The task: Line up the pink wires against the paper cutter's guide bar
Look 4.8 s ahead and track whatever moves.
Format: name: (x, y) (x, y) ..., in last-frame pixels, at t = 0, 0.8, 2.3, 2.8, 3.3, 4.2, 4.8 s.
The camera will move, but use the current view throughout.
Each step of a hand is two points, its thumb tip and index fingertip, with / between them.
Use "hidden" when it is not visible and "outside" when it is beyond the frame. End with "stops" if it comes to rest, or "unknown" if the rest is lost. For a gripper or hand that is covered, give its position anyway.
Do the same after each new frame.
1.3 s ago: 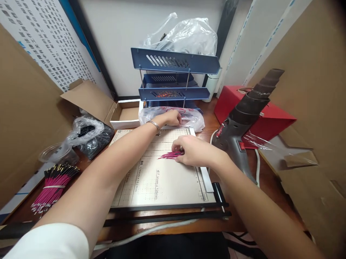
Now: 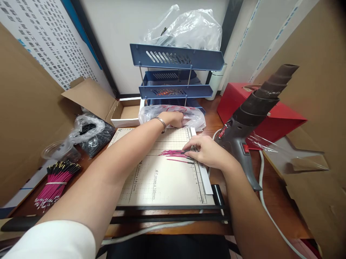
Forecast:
left hand: (184, 130)/(179, 127) (180, 118)/(179, 121) (174, 145)/(176, 148) (179, 121)/(178, 123) (185, 128)/(181, 127) (185, 130)/(180, 127) (179, 112)/(178, 117)
right hand: (186, 153)/(182, 152) (186, 152)/(183, 153) (189, 143)/(188, 144) unknown

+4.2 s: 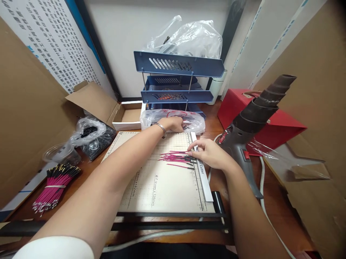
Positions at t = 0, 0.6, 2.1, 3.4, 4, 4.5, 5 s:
left hand: (185, 134)/(180, 131) (180, 116)/(179, 121) (187, 129)/(184, 127) (178, 150)/(182, 148) (177, 155)/(180, 153) (180, 147)/(181, 149) (182, 143)/(182, 145)
right hand: (187, 153)/(188, 154) (188, 154)/(187, 155) (188, 151)/(186, 153) (192, 148)/(190, 143) (190, 149)/(189, 150) stops

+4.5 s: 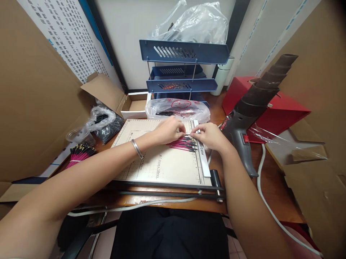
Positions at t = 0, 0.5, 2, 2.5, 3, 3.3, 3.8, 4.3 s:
left hand: (183, 133)/(183, 135) (184, 128)/(185, 131) (184, 127)/(187, 129) (185, 113)/(183, 112) unknown

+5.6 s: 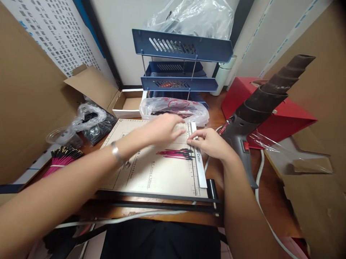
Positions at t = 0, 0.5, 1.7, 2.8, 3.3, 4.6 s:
left hand: (184, 131)/(184, 126) (179, 153)/(179, 147) (180, 115)/(178, 117) (186, 122)/(187, 124) (185, 120)/(185, 124) (183, 176)/(176, 152)
right hand: (187, 142)/(187, 145) (186, 147)/(187, 150) (190, 131)/(190, 134) (191, 131)/(190, 136) (193, 126)/(192, 128) (190, 148)/(188, 150)

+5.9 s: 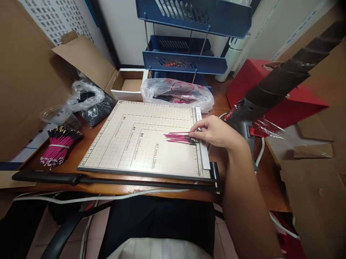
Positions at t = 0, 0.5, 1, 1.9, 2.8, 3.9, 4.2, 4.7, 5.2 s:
bunch of pink wires with black tips: (181, 138) (181, 138) (180, 139) (188, 141) (183, 139) (191, 142) (193, 144) (181, 141) (192, 143)
right hand: (189, 135)/(189, 139) (191, 137)/(193, 140) (191, 135)/(191, 137) (194, 133)/(193, 135) (197, 132)/(196, 134) (194, 135)/(194, 137) (195, 135)/(194, 138) (196, 131)/(195, 133) (195, 137)/(195, 139)

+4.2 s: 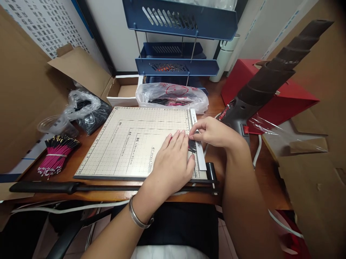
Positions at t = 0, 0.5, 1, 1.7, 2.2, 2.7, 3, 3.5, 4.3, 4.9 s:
bunch of pink wires with black tips: (189, 145) (177, 143) (189, 145) (181, 143) (186, 145) (185, 145) (181, 145) (180, 144) (182, 144) (179, 145)
left hand: (193, 154)/(187, 136) (196, 156)/(194, 138) (191, 149)/(183, 132) (197, 163)/(190, 141) (197, 159)/(184, 135) (196, 166)/(186, 140) (195, 171)/(188, 148) (199, 170)/(189, 147) (182, 157)/(178, 136) (170, 145)/(169, 146)
right hand: (190, 137)/(190, 140) (191, 132)/(191, 134) (191, 138)/(191, 141) (191, 137)/(191, 139) (192, 130)/(191, 132) (190, 136)/(191, 139) (190, 137)/(191, 140) (189, 137)/(191, 140) (189, 138)/(190, 139) (193, 139)/(193, 141)

